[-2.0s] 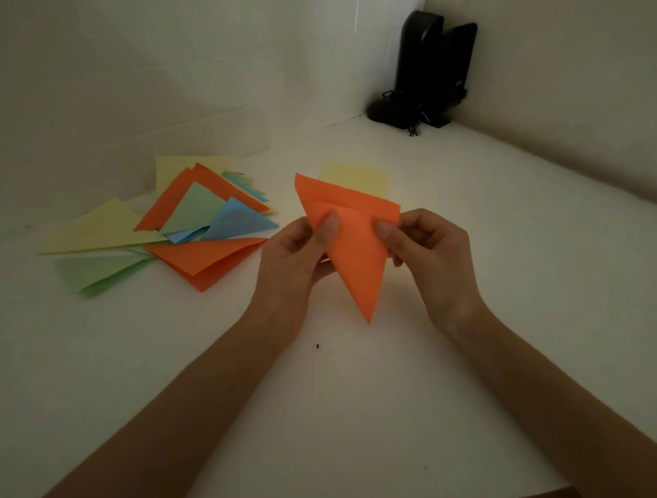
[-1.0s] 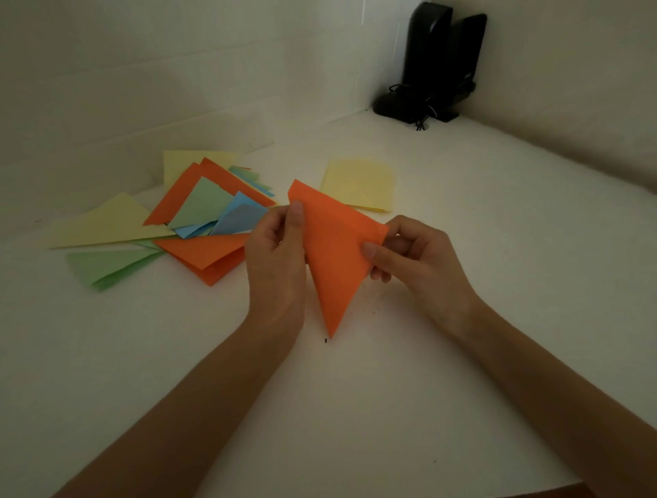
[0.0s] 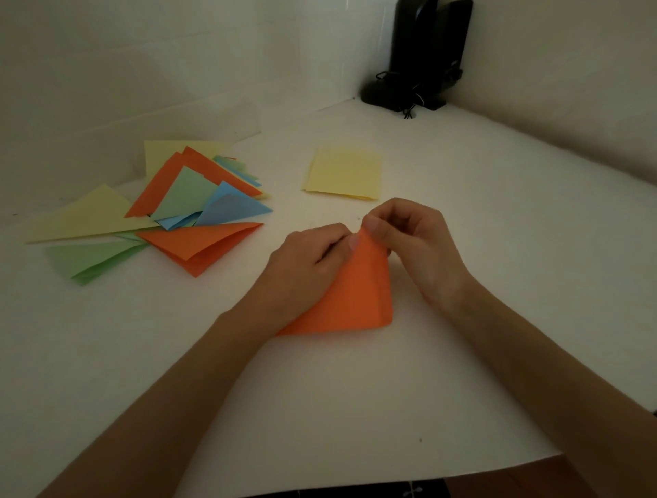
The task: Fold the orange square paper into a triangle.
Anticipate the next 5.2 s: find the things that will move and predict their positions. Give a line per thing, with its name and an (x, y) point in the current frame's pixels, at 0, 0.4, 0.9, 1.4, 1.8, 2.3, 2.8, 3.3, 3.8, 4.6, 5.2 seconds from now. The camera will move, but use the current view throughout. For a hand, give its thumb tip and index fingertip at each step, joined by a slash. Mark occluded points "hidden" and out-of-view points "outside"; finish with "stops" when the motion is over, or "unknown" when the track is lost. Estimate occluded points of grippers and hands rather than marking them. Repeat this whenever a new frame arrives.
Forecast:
orange paper sheet: (351, 293) (361, 243) (343, 286) (336, 290) (337, 293) (330, 294) (338, 307) (361, 323) (374, 294) (365, 288) (364, 293)
left hand: (356, 234)/(349, 259) (307, 226)/(296, 253) (346, 220)/(351, 225) (339, 220)/(348, 232) (335, 216)/(349, 226) (341, 214)/(347, 227) (340, 228)/(345, 243) (335, 254)/(339, 260) (321, 253)/(321, 251) (304, 257)/(314, 253) (298, 262)/(301, 263)
right hand: (365, 218)/(367, 227) (402, 192)/(400, 200) (357, 217)/(357, 223) (351, 230)/(351, 224) (357, 225)/(345, 223) (360, 217)/(353, 222) (348, 237)/(348, 251) (337, 249)/(338, 255) (353, 252)/(338, 248) (366, 257)/(364, 259) (388, 261)/(368, 265)

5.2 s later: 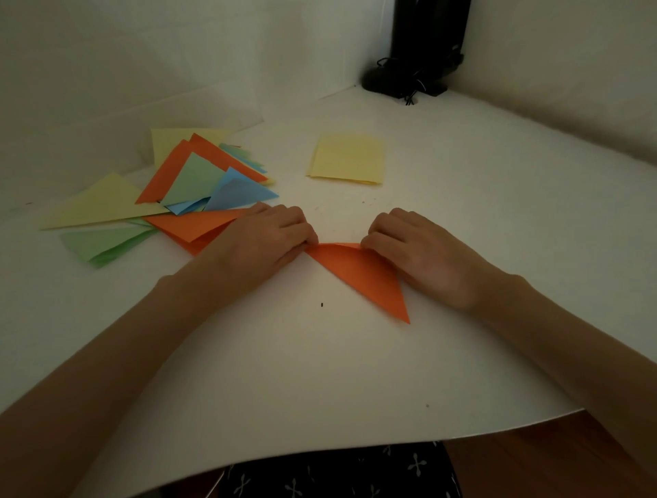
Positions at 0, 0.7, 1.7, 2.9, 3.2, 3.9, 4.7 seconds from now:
orange paper sheet: (370, 273) (367, 277) (360, 291) (331, 236) (330, 242) (327, 249) (332, 253)
left hand: (306, 244)/(308, 245) (281, 258)/(308, 250) (319, 236)/(323, 239) (307, 218)/(299, 186) (310, 224)/(292, 186) (294, 210)/(274, 214) (277, 218)/(288, 217)
right hand: (393, 241)/(373, 247) (407, 259)/(371, 262) (325, 245)/(323, 248) (334, 227)/(329, 201) (348, 208)/(347, 226) (352, 207)/(346, 223) (362, 220)/(336, 211)

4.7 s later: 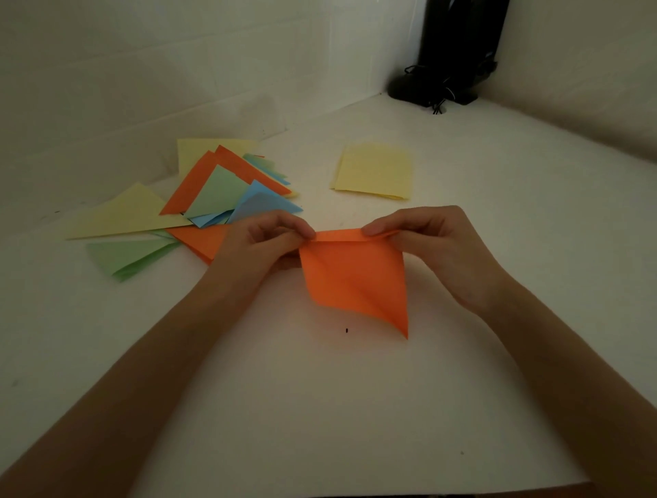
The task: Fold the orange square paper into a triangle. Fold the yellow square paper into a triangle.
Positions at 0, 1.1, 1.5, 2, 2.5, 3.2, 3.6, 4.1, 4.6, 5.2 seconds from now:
orange paper sheet: (358, 275) (366, 276) (374, 266) (377, 263) (373, 267) (341, 175) (372, 198) (387, 269) (371, 263) (263, 210)
left hand: (301, 236)/(314, 236) (311, 232)/(317, 225) (324, 273)/(330, 225) (319, 249)/(322, 242) (318, 249)/(316, 247) (309, 218)/(316, 227) (331, 232)/(333, 243) (328, 260)/(336, 270) (331, 245)/(330, 261) (230, 204)/(217, 220)
right hand: (391, 241)/(364, 232) (383, 233)/(377, 228) (389, 231)/(382, 219) (384, 228)/(373, 223) (372, 233)/(367, 229) (409, 179)/(389, 193) (388, 210)/(393, 219) (365, 244)/(358, 232) (387, 221)/(385, 219) (395, 201)/(390, 200)

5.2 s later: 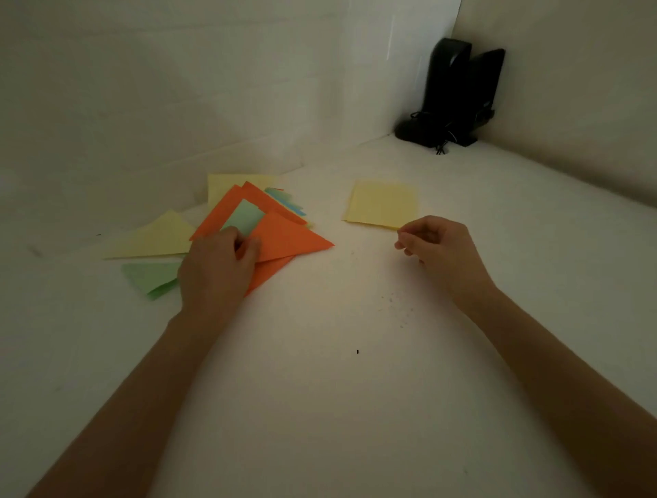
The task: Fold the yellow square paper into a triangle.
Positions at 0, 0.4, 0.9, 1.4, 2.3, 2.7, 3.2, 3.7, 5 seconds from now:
yellow paper sheet: (383, 203) (378, 200) (390, 223) (375, 291) (362, 315) (364, 309) (370, 312) (371, 287) (375, 296)
left hand: (253, 232)/(240, 246) (238, 263)/(264, 245) (271, 237)/(268, 225) (373, 325)/(366, 297) (359, 296)/(357, 270) (364, 280)/(366, 275) (361, 281)/(385, 273) (359, 264)/(364, 252) (373, 274)/(371, 258)
right hand: (402, 233)/(398, 233) (379, 217)/(377, 211) (391, 244)/(401, 252) (398, 311)/(387, 307) (392, 306)/(392, 311) (393, 298)/(390, 303) (394, 291)/(399, 298) (406, 269)/(406, 260) (411, 277)/(415, 274)

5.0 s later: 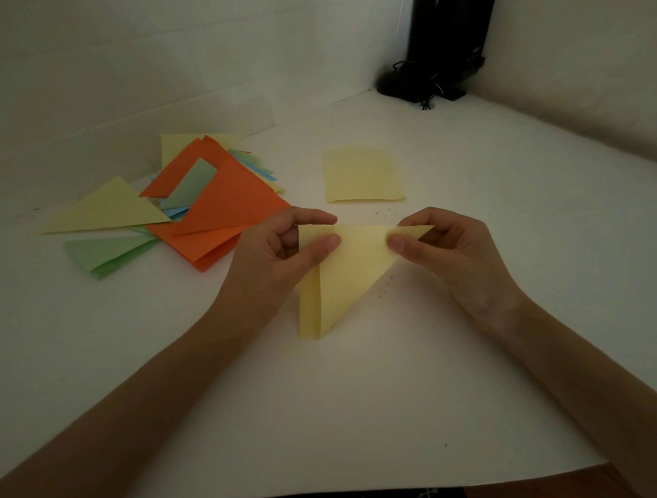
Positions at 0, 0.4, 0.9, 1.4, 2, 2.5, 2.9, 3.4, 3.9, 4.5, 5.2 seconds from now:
yellow paper sheet: (347, 263) (344, 262) (321, 253) (356, 195) (328, 189) (327, 287) (330, 305) (341, 308) (344, 308) (344, 308) (347, 315)
left hand: (345, 238)/(342, 221) (328, 232)/(335, 227) (310, 213)/(313, 215) (300, 189)/(283, 183) (326, 211)/(328, 215) (305, 231)/(309, 237) (327, 249)/(327, 245) (333, 266)/(325, 267) (331, 265)/(324, 265) (327, 263)/(323, 263) (319, 241)/(318, 238)
right hand: (389, 241)/(393, 237) (390, 238)/(392, 239) (389, 236)/(383, 249) (396, 202)/(390, 216) (362, 206)/(364, 218) (365, 218)/(370, 206) (340, 236)/(338, 235) (346, 244)/(348, 246) (346, 243)/(343, 244) (351, 247)/(338, 242) (331, 252)/(329, 249)

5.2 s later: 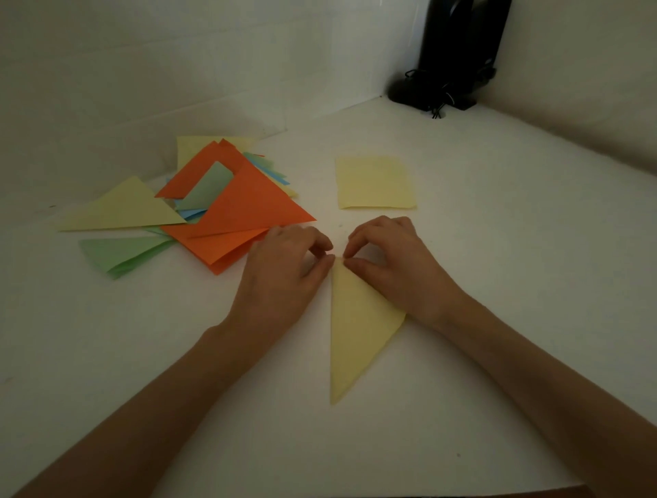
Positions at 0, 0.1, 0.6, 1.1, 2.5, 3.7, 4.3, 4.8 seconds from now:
yellow paper sheet: (359, 321) (361, 322) (359, 330) (385, 292) (388, 306) (376, 271) (364, 292) (367, 301)
left hand: (333, 248)/(332, 244) (336, 254)/(337, 245) (342, 263)/(345, 257) (326, 256)/(334, 251) (302, 294)/(321, 274) (391, 287)/(372, 242) (343, 272)/(340, 218) (322, 260)/(331, 255)
right hand: (344, 259)/(343, 256) (345, 259)/(343, 258) (346, 266)/(345, 264) (374, 261)/(374, 262) (439, 286)/(412, 270) (381, 231)/(376, 242) (383, 245)/(376, 242) (382, 250)/(371, 246)

